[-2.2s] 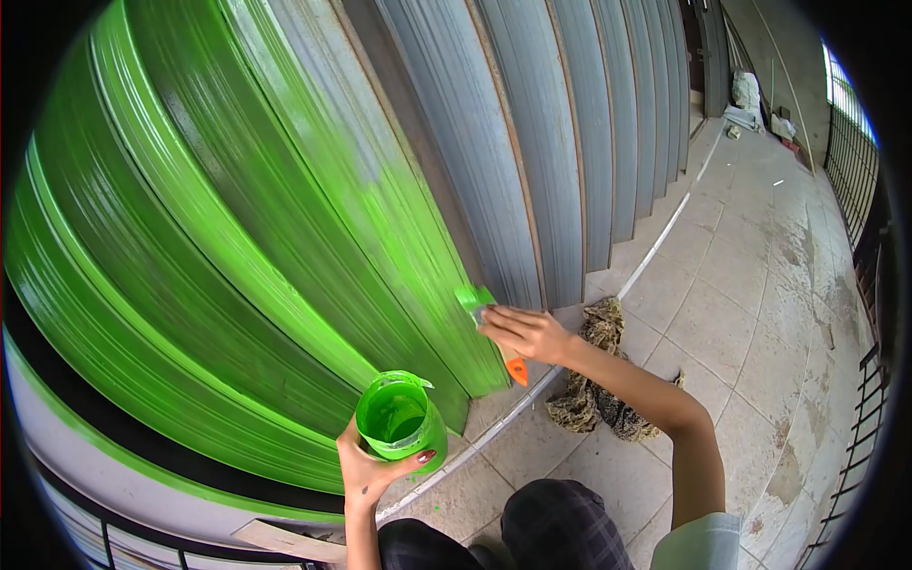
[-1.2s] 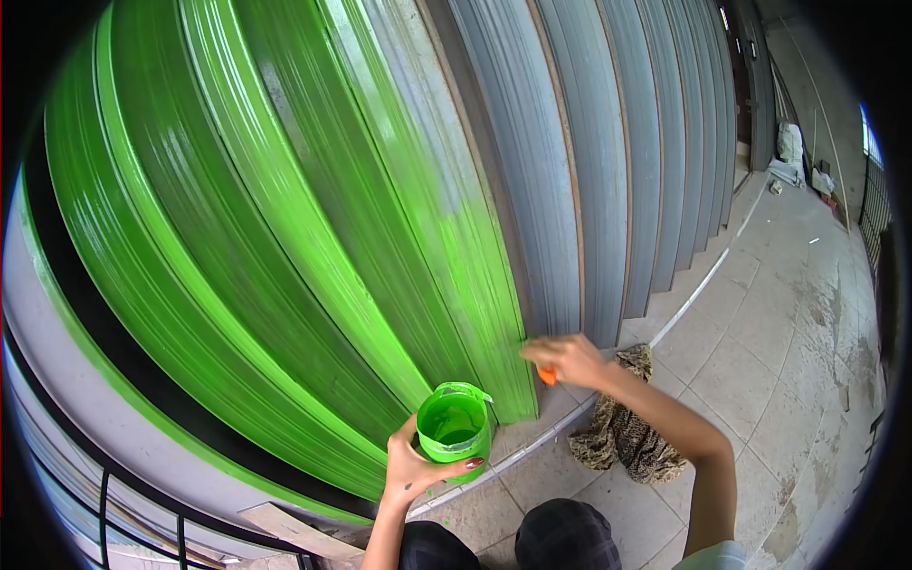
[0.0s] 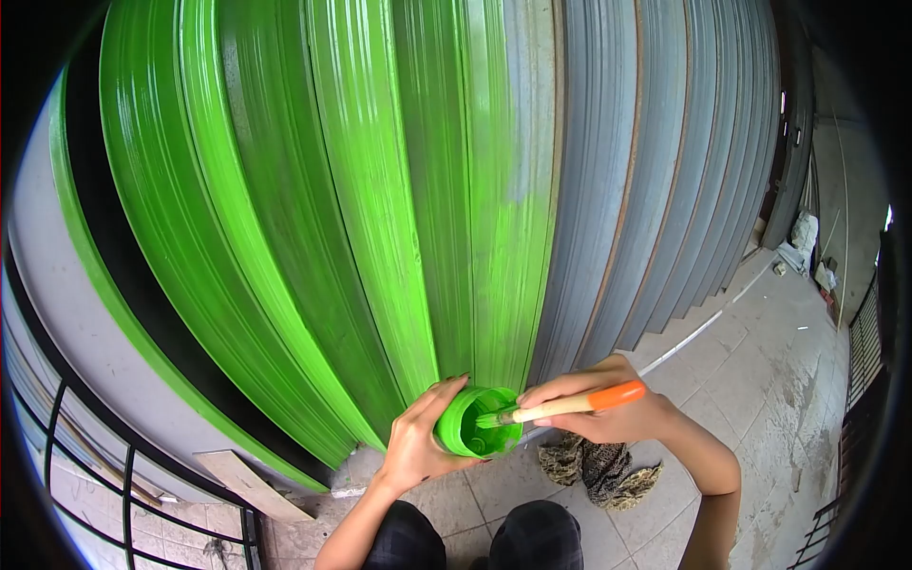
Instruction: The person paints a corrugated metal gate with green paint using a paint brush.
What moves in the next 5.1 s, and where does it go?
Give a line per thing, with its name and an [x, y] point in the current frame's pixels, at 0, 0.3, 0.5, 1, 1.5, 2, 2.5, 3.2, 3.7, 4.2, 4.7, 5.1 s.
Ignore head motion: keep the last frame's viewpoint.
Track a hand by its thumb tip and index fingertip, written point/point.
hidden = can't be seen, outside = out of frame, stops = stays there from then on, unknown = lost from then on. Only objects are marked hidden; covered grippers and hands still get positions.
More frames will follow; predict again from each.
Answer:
paint brush with orange-tipped handle: [556, 408] [516, 444] [511, 452] [524, 426] [587, 292] [542, 127] [535, 262] [547, 227] [553, 321] [566, 241] [561, 436] [566, 461]
right hand: [543, 422]/[525, 407] [512, 446]/[492, 439] [512, 450]/[489, 447] [513, 438]/[498, 423] [574, 300]/[570, 275] [543, 129]/[528, 114] [544, 256]/[524, 246] [566, 213]/[547, 208] [556, 304]/[550, 292] [582, 227]/[560, 216] [549, 444]/[530, 428] [554, 466]/[534, 450]

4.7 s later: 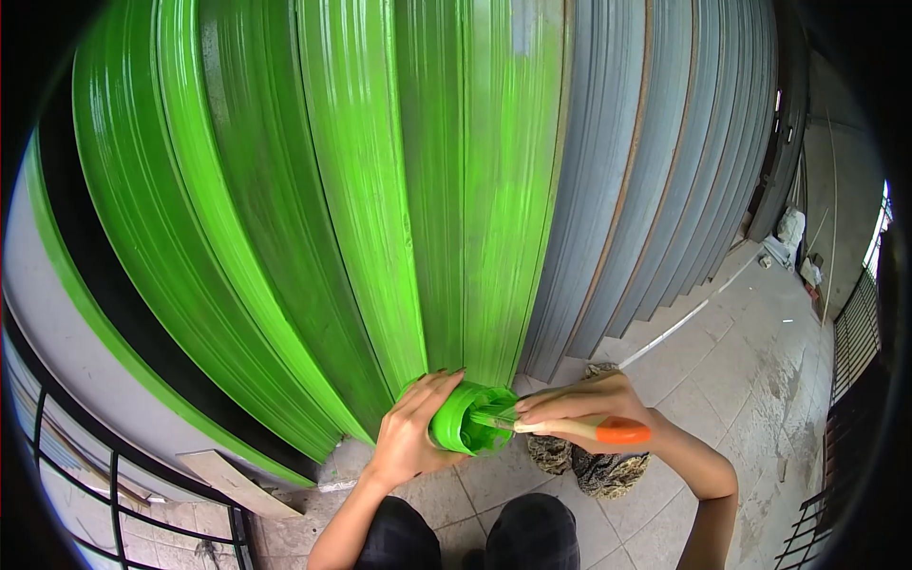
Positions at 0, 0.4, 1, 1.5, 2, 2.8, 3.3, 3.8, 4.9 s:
green paint container: [469, 419] [473, 417] [473, 418] [472, 420] [465, 399] stops
paint brush with orange-tipped handle: [559, 426] [564, 452] [517, 460] [543, 382] [599, 211] [545, 243] [569, 242] [582, 207] [622, 104]
right hand: [545, 434]/[527, 418] [551, 457]/[532, 442] [507, 456]/[493, 454] [530, 392]/[519, 374] [572, 230]/[571, 195] [553, 212]/[532, 205] [572, 218]/[559, 204] [584, 198]/[571, 187] [614, 117]/[601, 93]

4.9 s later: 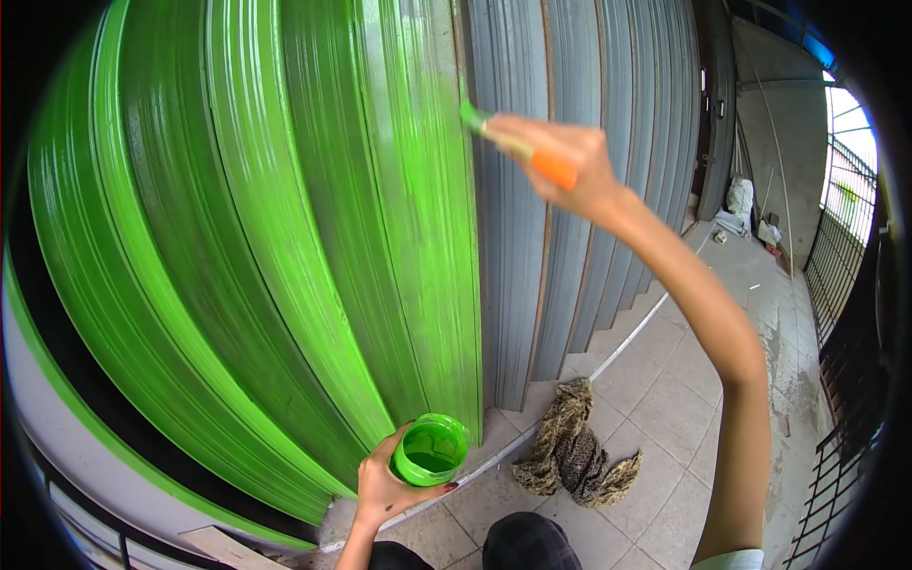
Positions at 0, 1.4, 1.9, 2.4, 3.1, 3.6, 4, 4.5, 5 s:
paint brush with orange-tipped handle: [516, 144] outside [479, 153] [480, 178] [477, 149] [515, 7] [505, 265] [494, 369] [520, 253]
right hand: [512, 158]/[492, 139] outside [490, 148]/[459, 145] [496, 163]/[467, 160] [486, 142]/[459, 135] [494, 37]/[480, 27] [502, 262]/[483, 259] [491, 368]/[481, 362] [511, 259]/[506, 238]

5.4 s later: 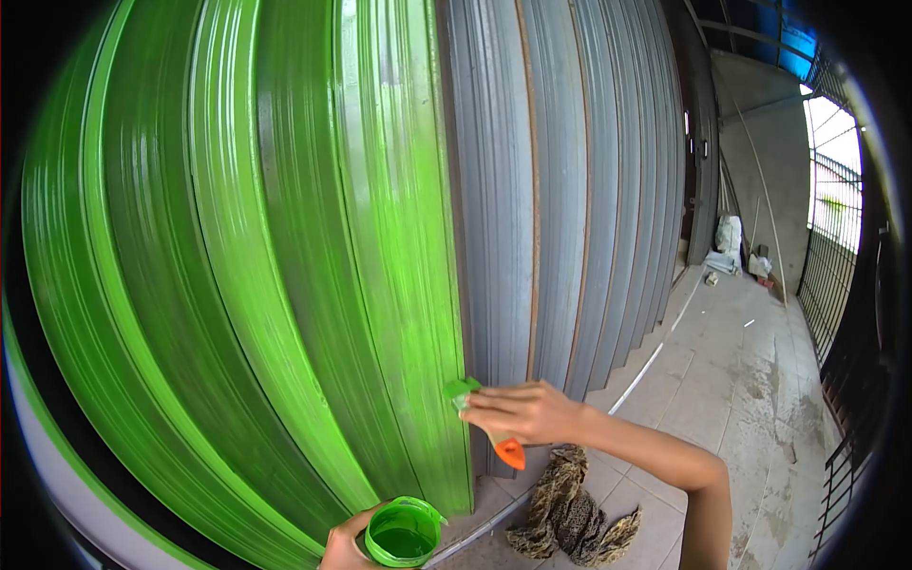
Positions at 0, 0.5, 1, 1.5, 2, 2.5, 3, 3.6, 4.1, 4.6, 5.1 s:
green paint container: [403, 533] [335, 393] [126, 60] hidden hidden hidden hidden hidden hidden hidden hidden
paint brush with orange-tipped handle: [486, 423] [471, 181] outside [386, 26] [357, 172] [354, 88] outside outside hidden hidden hidden
left hand: outside/[400, 513] [312, 526]/[335, 386] unknown
right hand: [487, 417]/[463, 412] [467, 190]/[447, 169] outside [380, 36]/[376, 20] [342, 189]/[354, 161] [346, 100]/[350, 76] outside outside unknown

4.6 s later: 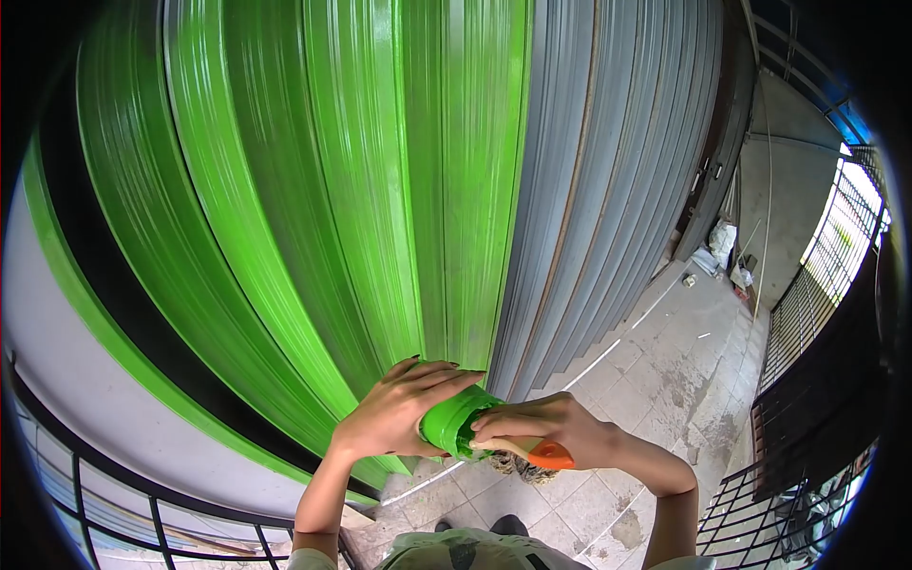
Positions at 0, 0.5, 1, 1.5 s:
paint brush with orange-tipped handle: [519, 443] [545, 396] [524, 436] [525, 445]
left hand: [441, 452]/[480, 373] [457, 452]/[465, 371] [457, 464]/[438, 400] [470, 452]/[445, 403]
right hand: [499, 448]/[476, 439] [518, 413]/[516, 388] [516, 434]/[512, 423] [514, 444]/[510, 425]

